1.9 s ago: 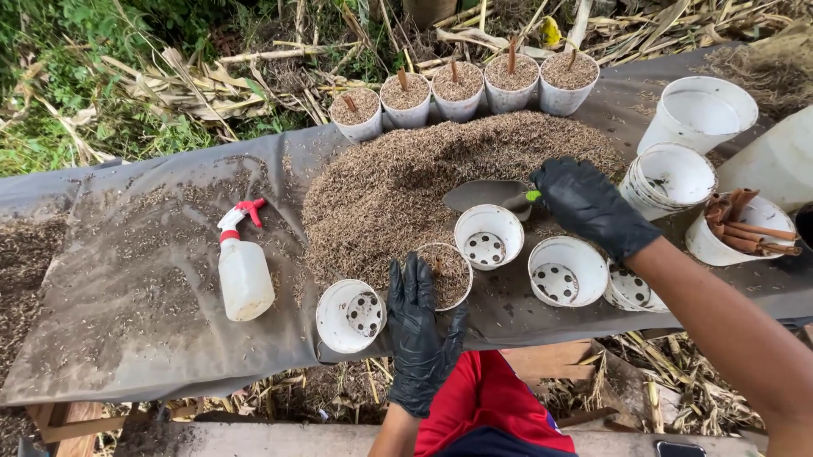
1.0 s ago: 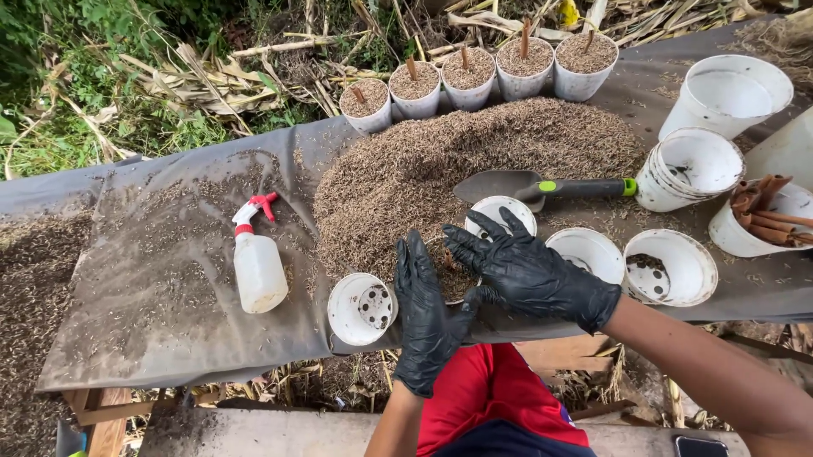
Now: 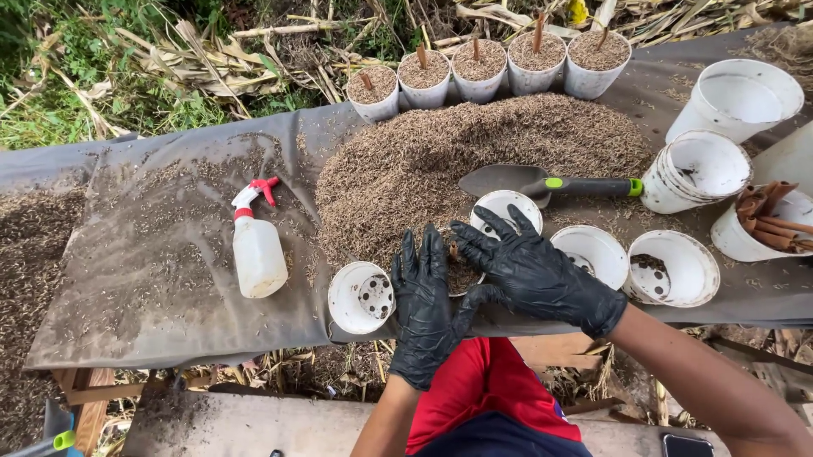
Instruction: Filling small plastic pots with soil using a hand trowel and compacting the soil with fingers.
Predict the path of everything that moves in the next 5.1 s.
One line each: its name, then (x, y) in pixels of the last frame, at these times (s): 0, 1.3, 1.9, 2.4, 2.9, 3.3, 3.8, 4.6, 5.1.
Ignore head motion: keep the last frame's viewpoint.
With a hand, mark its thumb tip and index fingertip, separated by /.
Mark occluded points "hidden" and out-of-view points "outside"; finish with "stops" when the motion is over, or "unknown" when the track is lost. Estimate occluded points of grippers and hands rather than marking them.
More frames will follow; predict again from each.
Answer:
white plastic pot with soil and a cutting: (457, 269) (457, 269) (447, 266) (451, 265) (449, 252) (402, 102) (392, 47) (383, 55) (383, 55)
left hand: (483, 292)/(441, 233) (457, 295)/(444, 252) (428, 269)/(425, 239) (481, 273)/(423, 234) (482, 265)/(406, 216) (425, 127)/(362, 46) (411, 59)/outside (389, 54)/outside (520, 263)/(499, 186)
right hand: (468, 306)/(452, 241) (460, 324)/(455, 262) (503, 327)/(519, 344) (514, 319)/(527, 342) stops

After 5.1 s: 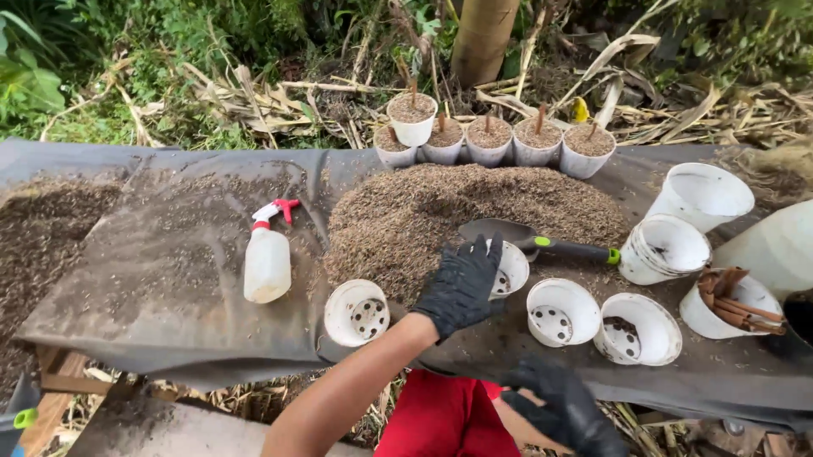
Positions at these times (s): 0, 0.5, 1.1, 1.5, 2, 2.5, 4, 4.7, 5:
hand trowel with black and green handle: (540, 242) (543, 242) (579, 189) (545, 187) (503, 219) (527, 207) (578, 195) (494, 240) (526, 223)
white plastic pot with drainage holes: (504, 269) (493, 306) (485, 306) (485, 306) (485, 306) (487, 306) (429, 223) (414, 230) (414, 233)
left hand: (508, 311)/(496, 237) (509, 348)/(487, 262) (428, 201)/(411, 153) (442, 212)/(432, 195) (494, 213)/(499, 177) (492, 337)/(480, 260) (453, 248)/(400, 184) (432, 251)/(389, 184) (434, 258)/(393, 187)
right hand: (502, 388)/(499, 381) (558, 253)/(577, 252) (600, 176)/(603, 197) (558, 182)/(562, 195) (519, 233)/(515, 221) (542, 219)/(536, 204) (586, 162)/(595, 192) (507, 244)/(499, 243) (542, 236)/(532, 223)

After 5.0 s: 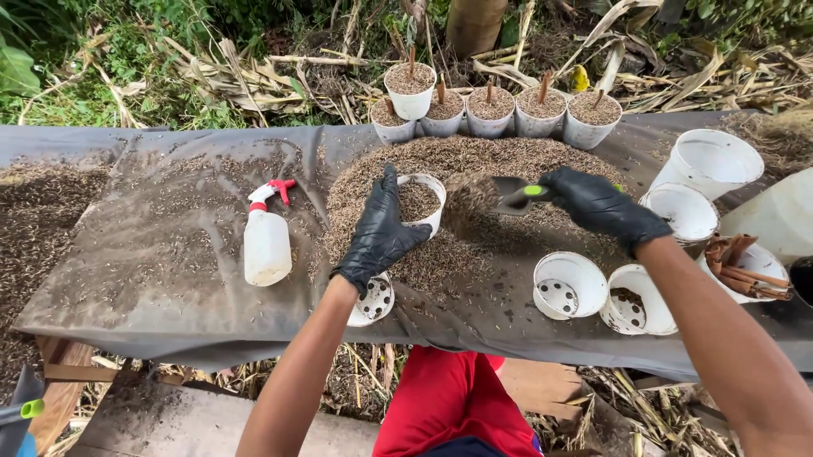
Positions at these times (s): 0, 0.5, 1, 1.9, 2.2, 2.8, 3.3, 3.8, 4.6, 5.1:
hand trowel with black and green handle: (532, 192) (535, 152) (578, 158) (518, 205) (546, 176) (563, 143) (527, 208) (523, 215) stops
white plastic pot with drainage holes: (418, 206) (451, 205) (428, 191) (418, 191) (413, 200) (436, 191) (449, 205) (480, 279) (474, 284) (473, 282)
brown stick cutting: hidden hidden hidden hidden hidden hidden hidden hidden (776, 260) (547, 258)
left hand: (440, 231)/(395, 158) (463, 232)/(425, 154) (445, 215)/(406, 147) (436, 216)/(400, 144) (432, 226)/(396, 152) (453, 214)/(419, 152) (466, 235)/(433, 164) (497, 306)/(464, 236) (487, 314)/(466, 262) (478, 315)/(465, 270)
right hand: (549, 205)/(538, 192) (543, 128)/(561, 161) (592, 131)/(607, 164) (540, 214)/(529, 205) (563, 192)/(554, 181) (579, 127)/(591, 146) (540, 216)/(540, 215) (658, 210)/(657, 190) outside (578, 240)/(578, 230)

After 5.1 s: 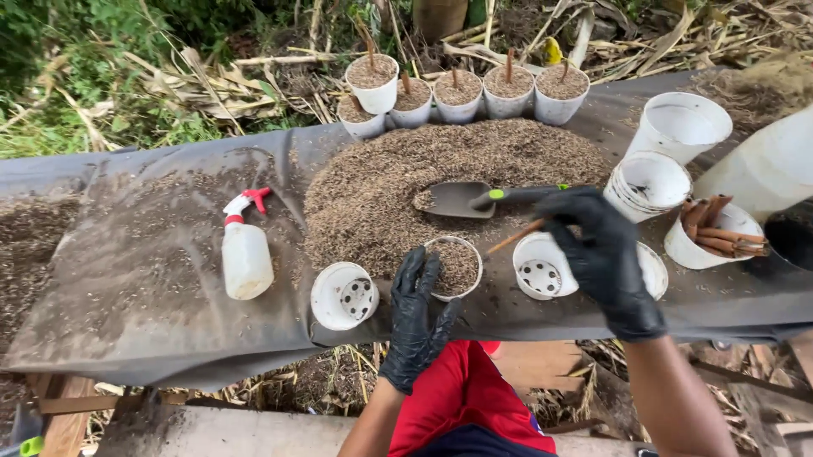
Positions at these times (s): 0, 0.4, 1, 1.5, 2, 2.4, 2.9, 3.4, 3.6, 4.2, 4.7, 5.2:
brown stick cutting: (514, 237) (452, 252) (459, 252) (457, 250) stops
left hand: (458, 300)/(439, 257) (450, 301)/(445, 268) (461, 306)/(444, 266) (459, 305)/(428, 258) (469, 291)/(433, 243) (468, 292)/(436, 247) (469, 293)/(436, 249) (469, 293)/(437, 248) (468, 291)/(438, 245) (464, 292)/(440, 250) (464, 292)/(437, 250) (456, 308)/(437, 273)
right hand: (543, 216)/(540, 205) (461, 243)/(452, 223) (453, 248)/(451, 239) (449, 249)/(446, 238) (438, 252)/(440, 245) (446, 249)/(448, 243) (441, 259)/(441, 241) (443, 260)/(440, 240) (443, 259)/(439, 242) (444, 256)/(451, 249) (446, 258)/(451, 247) (471, 289)/(470, 256)

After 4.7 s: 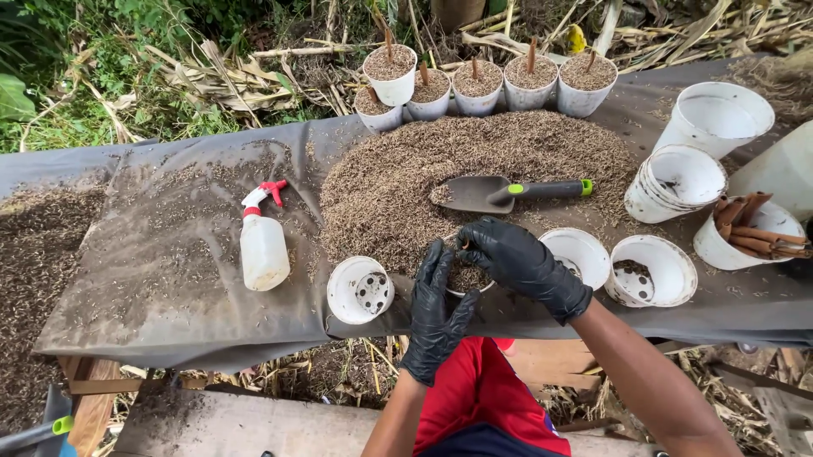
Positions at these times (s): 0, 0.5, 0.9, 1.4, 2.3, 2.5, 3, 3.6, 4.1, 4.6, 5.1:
left hand: (477, 290)/(451, 248) (469, 307)/(451, 271) (470, 310)/(460, 272) (471, 309)/(459, 273) (477, 306)/(467, 272) (477, 304)/(468, 273) (484, 302)/(463, 248) (480, 301)/(462, 249) (472, 302)/(454, 252) (467, 295)/(455, 262) (464, 291)/(460, 270)
right hand: (459, 255)/(465, 244) (484, 287)/(484, 253) (473, 313)/(474, 267) (490, 297)/(468, 249) (476, 305)/(468, 278) (471, 310)/(466, 277) (475, 301)/(471, 248) (480, 296)/(469, 251) (489, 302)/(481, 256) (486, 294)/(479, 260) (481, 298)/(470, 262)

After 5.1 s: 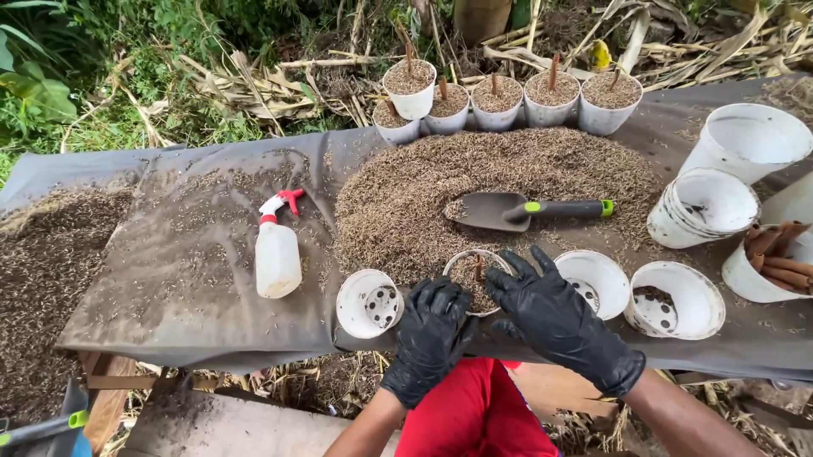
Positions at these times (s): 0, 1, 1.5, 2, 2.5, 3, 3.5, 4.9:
left hand: (474, 313)/(470, 292) (473, 320)/(464, 311) (477, 319)/(470, 289) (485, 304)/(478, 297) (476, 330)/(474, 270) (474, 314)/(480, 268) (468, 302)/(485, 263) (475, 314)/(464, 290)
right hand: (492, 321)/(481, 283) (483, 305)/(498, 297) (484, 317)/(498, 299) (487, 314)/(500, 300) (489, 321)/(477, 275) (494, 324)/(478, 278) (488, 317)/(470, 280) (507, 305)/(509, 289)

